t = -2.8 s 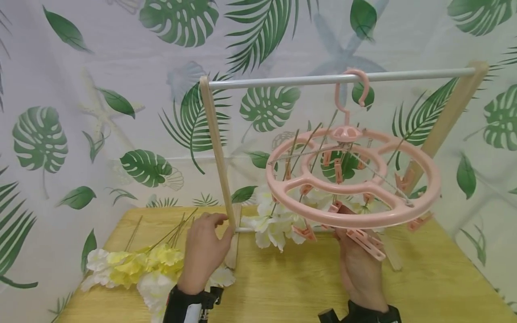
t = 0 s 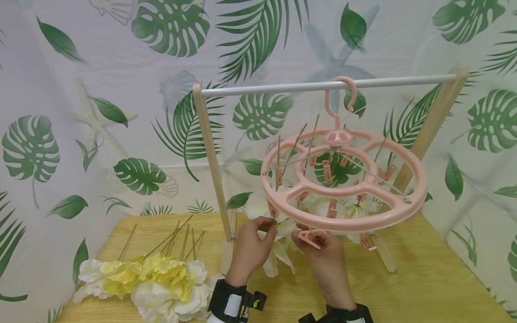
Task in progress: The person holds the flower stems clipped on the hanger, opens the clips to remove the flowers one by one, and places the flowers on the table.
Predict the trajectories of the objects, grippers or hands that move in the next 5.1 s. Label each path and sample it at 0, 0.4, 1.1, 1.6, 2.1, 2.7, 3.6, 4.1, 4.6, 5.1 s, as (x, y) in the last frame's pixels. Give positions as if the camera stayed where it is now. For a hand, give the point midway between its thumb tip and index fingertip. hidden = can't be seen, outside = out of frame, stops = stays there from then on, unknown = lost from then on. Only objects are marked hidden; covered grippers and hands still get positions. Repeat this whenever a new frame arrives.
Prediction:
pink round clip hanger: (340, 177) (340, 180) (343, 185) (344, 184) (341, 177) (345, 180) (347, 189) (346, 185) stops
white artificial flower: (279, 254) (278, 270) (274, 290) (269, 295) (273, 282) (276, 290) (259, 322) (246, 319) (240, 314) (224, 314)
left hand: (282, 220) (283, 231) (289, 244) (288, 246) (287, 242) (293, 254) (286, 276) (276, 280) (268, 281) (253, 283)
right hand: (299, 227) (293, 221) (291, 230) (287, 232) (284, 223) (294, 210) (296, 221) (297, 219) stops

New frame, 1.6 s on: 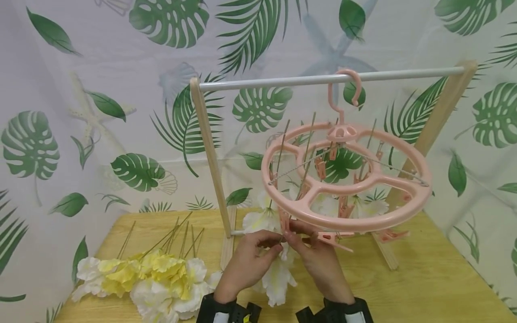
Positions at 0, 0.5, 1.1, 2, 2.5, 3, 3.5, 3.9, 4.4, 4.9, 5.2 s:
white artificial flower: (277, 279) (280, 267) (285, 274) (270, 304) (257, 301) (252, 294) (236, 296) (221, 294) (206, 297) (207, 275) (207, 252)
left hand: (291, 236) (290, 231) (296, 243) (290, 265) (280, 269) (272, 270) (257, 274) (243, 274) (227, 276) (218, 268) (213, 246)
right hand: (290, 222) (287, 213) (296, 200) (299, 210) (299, 208) (299, 205) (302, 206) (302, 207) (306, 207) stops

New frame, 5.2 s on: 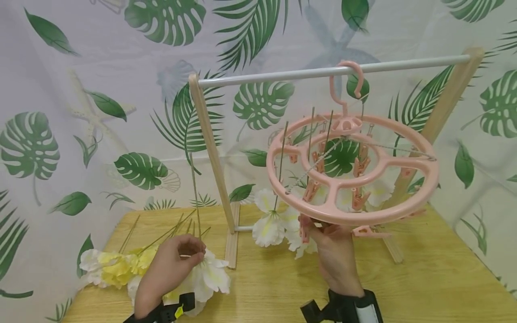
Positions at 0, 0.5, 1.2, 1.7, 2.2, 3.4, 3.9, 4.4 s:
white artificial flower: (210, 275) (203, 288) (211, 297) (222, 293) stops
white artificial flower: (300, 242) (300, 242) (300, 242) (300, 242) (300, 242) (302, 240) (302, 254) (304, 262)
left hand: (218, 245) (214, 245) (216, 256) (226, 237) (248, 226) (307, 211) (308, 218) (309, 221)
right hand: (310, 203) (306, 203) (306, 203) (301, 205) (309, 216) (317, 208) (314, 213) (310, 207)

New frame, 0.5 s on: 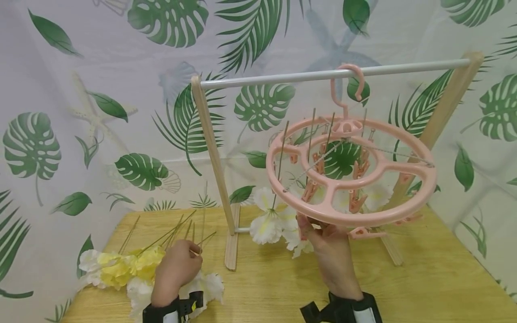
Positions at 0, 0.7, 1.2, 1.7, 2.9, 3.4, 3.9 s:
white artificial flower: (206, 288) (213, 297) (224, 293) stops
white artificial flower: (297, 240) (297, 240) (297, 240) (297, 240) (302, 241) (303, 256) (305, 263)
left hand: (214, 246) (216, 257) (226, 238) (249, 227) (308, 213) (308, 220) (310, 222)
right hand: (306, 204) (306, 204) (302, 206) (310, 218) (317, 210) (315, 214) (311, 208)

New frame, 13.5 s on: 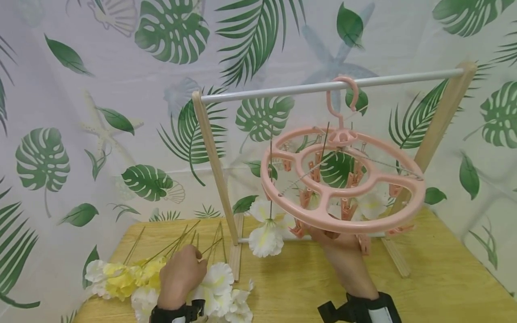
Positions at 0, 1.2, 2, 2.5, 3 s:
white artificial flower: (267, 240) (267, 240) (280, 244) (285, 255) (288, 262)
left hand: (218, 251) (279, 204) (284, 213) (289, 222) (291, 229)
right hand: (312, 208) (313, 212) (308, 217) (299, 221) (298, 212)

